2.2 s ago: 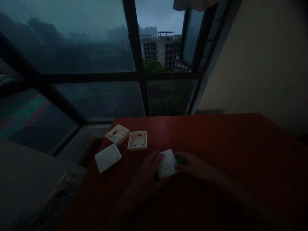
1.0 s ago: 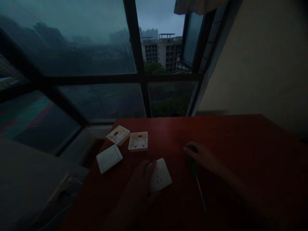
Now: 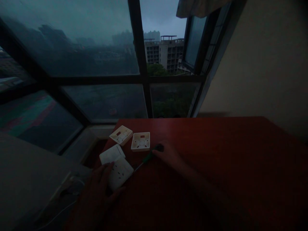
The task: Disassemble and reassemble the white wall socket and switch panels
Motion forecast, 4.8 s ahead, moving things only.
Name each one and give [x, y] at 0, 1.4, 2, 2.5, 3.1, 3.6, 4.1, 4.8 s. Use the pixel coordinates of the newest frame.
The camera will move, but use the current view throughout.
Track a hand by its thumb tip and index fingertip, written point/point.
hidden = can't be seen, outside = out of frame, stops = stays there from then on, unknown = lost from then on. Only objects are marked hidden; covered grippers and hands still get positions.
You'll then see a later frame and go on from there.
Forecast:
left hand: [119, 183]/[113, 165] [186, 168]/[190, 167] [184, 168]/[190, 167] [184, 168]/[190, 167] [184, 167]/[190, 167] [184, 167]/[189, 166] [183, 167]/[188, 167] [184, 167]/[191, 166]
right hand: [154, 152]/[155, 148] [181, 151]/[179, 157] stops

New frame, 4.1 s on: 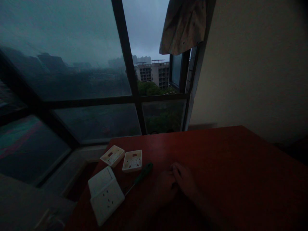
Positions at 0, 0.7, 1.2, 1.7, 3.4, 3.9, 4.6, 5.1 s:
left hand: [178, 185]/[184, 184] [179, 185]/[186, 183] [184, 186]/[186, 182] [184, 186]/[185, 178] unknown

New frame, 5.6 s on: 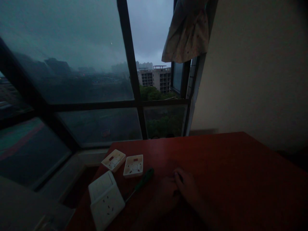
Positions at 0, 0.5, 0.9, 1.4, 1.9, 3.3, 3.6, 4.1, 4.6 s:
white five-hole wall socket: [108, 207] [108, 207] [108, 207] [108, 207] [108, 207] [112, 209] [112, 209] [106, 209] [162, 200]
white square socket cover frame: [108, 207] [108, 207] [108, 207] [108, 207] [108, 207] [112, 209] [112, 209] [106, 209] [162, 200]
green-handled screwdriver: [141, 184] [141, 184] [141, 184] [141, 184] [141, 184] [141, 188] [141, 188] [145, 186] [180, 171]
left hand: [187, 195]/[187, 187] [187, 195]/[188, 187] [186, 195]/[187, 187] [186, 195]/[187, 187] [187, 195]/[188, 188] [111, 217]/[115, 195] [111, 215]/[116, 193] [110, 213]/[107, 192] [161, 215]/[163, 185]
right hand: [176, 173]/[174, 180] [176, 174]/[174, 180] [176, 173]/[174, 180] [176, 174]/[174, 180] [176, 173]/[174, 180] [150, 184]/[144, 178] [150, 184]/[144, 179] [157, 185]/[150, 182] [179, 179]/[177, 178]

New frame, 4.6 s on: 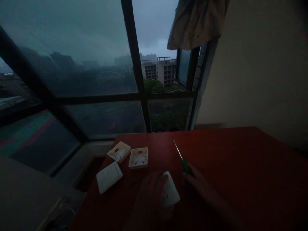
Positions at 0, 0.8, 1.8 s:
white five-hole wall socket: [166, 191] [158, 185] [159, 187]
white square socket cover frame: [166, 191] [158, 185] [159, 187]
green-handled screwdriver: [184, 164] [170, 161] [196, 161]
cream square mounting box: [139, 158] [139, 158] [185, 168]
left hand: [165, 204]/[167, 177] [158, 199]/[161, 174] [159, 200]/[164, 177]
right hand: [184, 172]/[181, 171] [168, 165]/[168, 167] [195, 167]/[189, 161]

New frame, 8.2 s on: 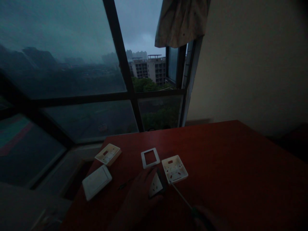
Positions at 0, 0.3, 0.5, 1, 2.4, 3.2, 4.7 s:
green-handled screwdriver: hidden [201, 197] [201, 178] [185, 160] [190, 164] [185, 161] [190, 165]
left hand: [156, 197]/[157, 169] [157, 198]/[157, 170] [157, 197]/[157, 170] [157, 198]/[157, 171] [159, 203]/[159, 169] [155, 196]/[159, 169] [125, 185]/[129, 175]

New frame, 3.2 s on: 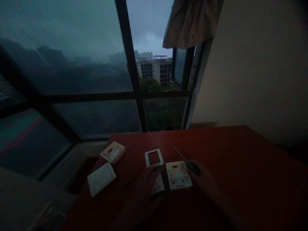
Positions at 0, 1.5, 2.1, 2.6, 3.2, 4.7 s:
white five-hole wall socket: [157, 184] [158, 183] [158, 183] [158, 183] [158, 183] [176, 175]
green-handled screwdriver: [189, 164] [194, 169] [192, 169] [192, 169] [191, 170] [189, 170]
left hand: [158, 197]/[162, 170] [128, 183]/[132, 174] [126, 183]/[134, 180] [125, 186]/[132, 182] [150, 192]/[151, 169] [181, 195]/[177, 164]
right hand: [188, 168]/[186, 163] [192, 171]/[190, 170] [191, 173]/[188, 172] [191, 173]/[188, 172] [189, 173]/[187, 171] [188, 173]/[184, 172]

